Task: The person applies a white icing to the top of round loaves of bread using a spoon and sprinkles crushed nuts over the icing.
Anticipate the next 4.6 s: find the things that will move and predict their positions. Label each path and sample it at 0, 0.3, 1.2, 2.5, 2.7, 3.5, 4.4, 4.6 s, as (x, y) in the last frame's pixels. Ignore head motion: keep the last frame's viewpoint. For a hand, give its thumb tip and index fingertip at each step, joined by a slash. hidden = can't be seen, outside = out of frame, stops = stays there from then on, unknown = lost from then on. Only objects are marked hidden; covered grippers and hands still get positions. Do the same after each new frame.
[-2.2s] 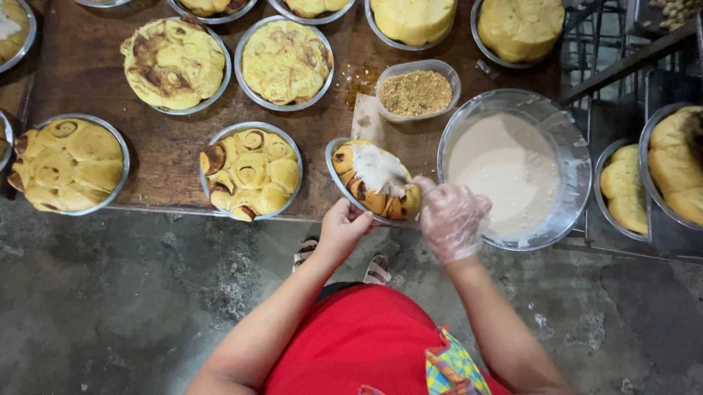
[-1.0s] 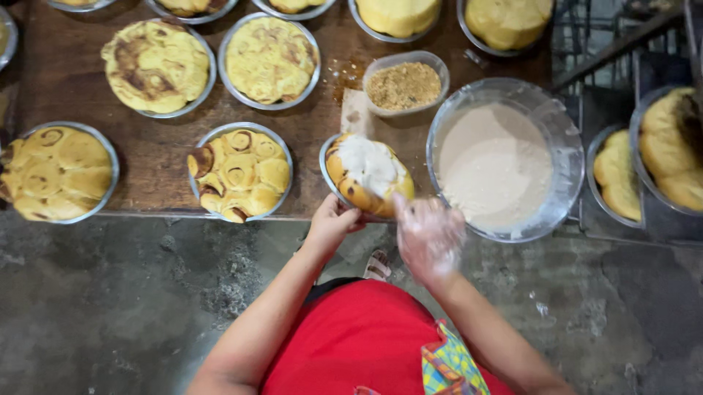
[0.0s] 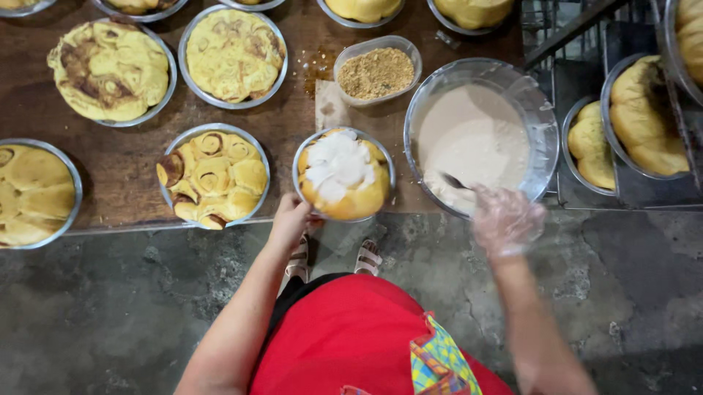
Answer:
metal spoon: (461, 185) (463, 198) (370, 189) (379, 171) (361, 187) (450, 191) (367, 188) (380, 161)
left hand: (310, 201)/(309, 198) (327, 220)/(329, 212) (347, 207)/(346, 196) (351, 210)/(350, 198) (347, 207)/(347, 196) (324, 216)/(325, 210) (352, 209)/(352, 200) (351, 212)/(351, 203)
right hand: (479, 204)/(473, 191) (479, 211)/(470, 200) (392, 212)/(373, 196) (396, 183)/(389, 168) (380, 207)/(374, 197) (465, 200)/(459, 191) (390, 211)/(374, 196) (395, 169)/(380, 156)

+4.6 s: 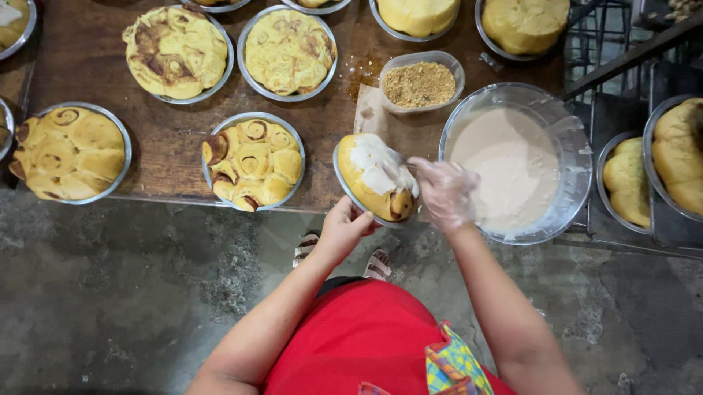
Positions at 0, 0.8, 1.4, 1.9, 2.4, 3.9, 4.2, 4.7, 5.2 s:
metal spoon: (406, 166) (456, 194) (484, 210) (410, 193) (397, 190) (411, 203) (414, 207) (430, 201) (471, 194)
left hand: (370, 213)/(371, 204) (366, 200)/(367, 192) (338, 210)/(338, 208) (368, 202)/(372, 198) (377, 202)/(375, 199) (355, 193)/(357, 190) (353, 189)/(356, 186) (348, 191)/(353, 188) (322, 188)/(318, 181)
right hand: (420, 174)/(407, 161) (442, 206)/(427, 185) (500, 227)/(492, 213) (429, 207)/(420, 194) (418, 208)/(400, 184) (435, 220)/(417, 204) (440, 235)/(420, 211) (446, 220)/(428, 203) (495, 206)/(488, 198)

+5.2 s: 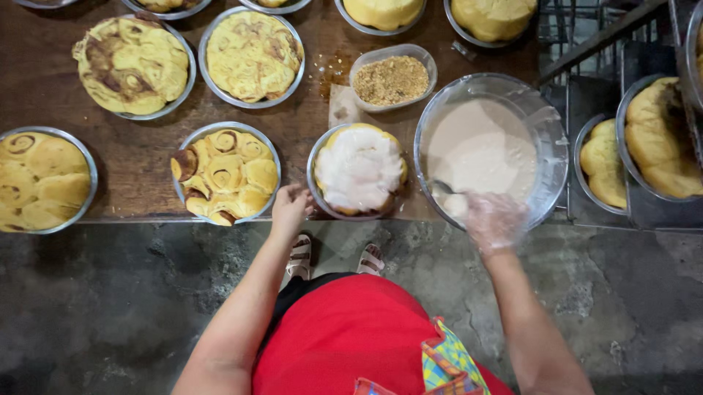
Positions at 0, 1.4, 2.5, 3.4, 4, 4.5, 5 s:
round swirl bread in metal pan: (356, 170) (356, 170) (343, 188) (294, 154) (337, 123) (322, 114) (317, 117)
metal spoon: (449, 191) (356, 180) (487, 221) (426, 184) stops
left hand: (304, 192)/(300, 185) (310, 210)/(302, 200) (312, 214)/(314, 206) (249, 191)/(254, 174) (299, 160)/(299, 153) (288, 159)/(286, 144) (280, 164)/(278, 148)
right hand: (477, 199)/(470, 191) (413, 179)/(404, 173) (509, 227)/(508, 219) (402, 85)/(402, 84) (324, 70)/(319, 65) (336, 85)/(311, 81) (297, 66)/(274, 54)

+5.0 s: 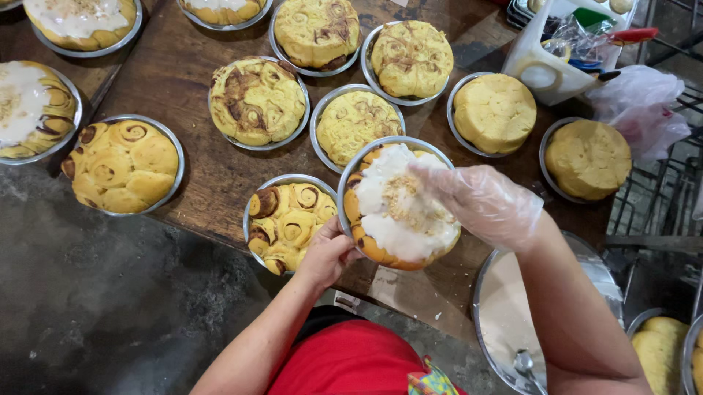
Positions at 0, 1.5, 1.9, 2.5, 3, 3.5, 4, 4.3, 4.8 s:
round swirl bread in metal pan: (400, 203) (378, 198) (376, 200) (303, 178) (158, 99) (187, 68) (188, 59) stops
round swirl bread in metal pan: (124, 165) (124, 165) (124, 165) (124, 165) (124, 165) (124, 165) (124, 165) (124, 165) (149, 177)
left hand: (354, 237)/(358, 221) (345, 231)/(348, 217) (339, 238)/(338, 228) (277, 222)/(279, 197) (161, 138)/(165, 132) (183, 101)/(186, 93) (123, 159)/(122, 156) (139, 245)/(148, 236) (143, 225)/(145, 203)
right hand: (431, 188)/(412, 167) (413, 215)/(398, 209) (417, 183)/(385, 173) (304, 163)/(278, 142) (288, 78)/(281, 60) (355, 175)/(351, 166) (372, 185)/(367, 174) (352, 181)/(336, 184) (518, 329)/(521, 330)

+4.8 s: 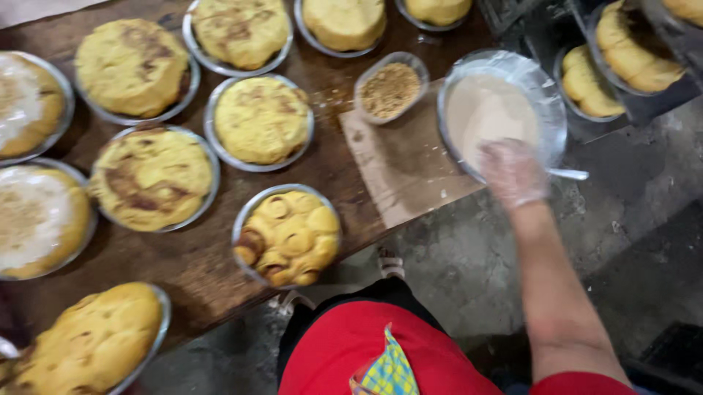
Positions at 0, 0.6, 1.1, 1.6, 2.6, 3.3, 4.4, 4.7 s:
round swirl bread in metal pan: (93, 342) (347, 200) (363, 190) (373, 188) (378, 200) (374, 184) (370, 195) (371, 192)
metal spoon: (558, 172) (556, 149) (553, 144) (513, 155) (489, 176) (509, 146) (475, 190) (484, 173)
left hand: (140, 377)/(119, 361) (312, 248)/(309, 229) (333, 236)/(319, 222) (374, 234)/(366, 222) (356, 230)/(352, 227) (341, 225)/(330, 214) (347, 223)/(346, 221) (345, 218)/(343, 217)
right hand: (481, 156)/(483, 154) (504, 160)/(504, 165) (501, 163)/(491, 158) (451, 167)/(440, 157) (442, 179)/(424, 170) (473, 156)/(466, 154) (420, 193)/(404, 190) (437, 174)/(419, 165)

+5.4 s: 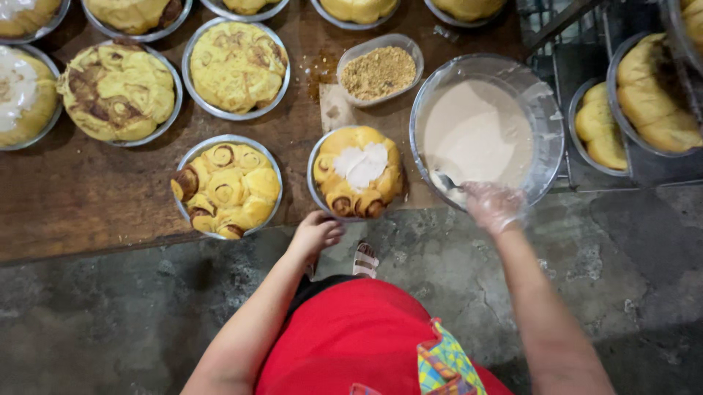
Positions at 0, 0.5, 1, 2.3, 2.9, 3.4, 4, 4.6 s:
metal spoon: (455, 185) (381, 179) (362, 184) (458, 188) (397, 174) (394, 167) (459, 173) (399, 181)
left hand: (330, 217)/(327, 211) (348, 211)/(347, 198) (352, 213)/(350, 202) (338, 218)/(337, 212) (353, 209)/(351, 198) (350, 199)/(347, 184) (316, 202)/(322, 202) (345, 208)/(343, 198)
right hand: (473, 198)/(467, 189) (404, 201)/(397, 181) (383, 209)/(367, 193) (465, 201)/(457, 190) (416, 187)/(405, 170) (411, 177)/(400, 162) (474, 183)/(469, 178) (412, 200)/(406, 185)

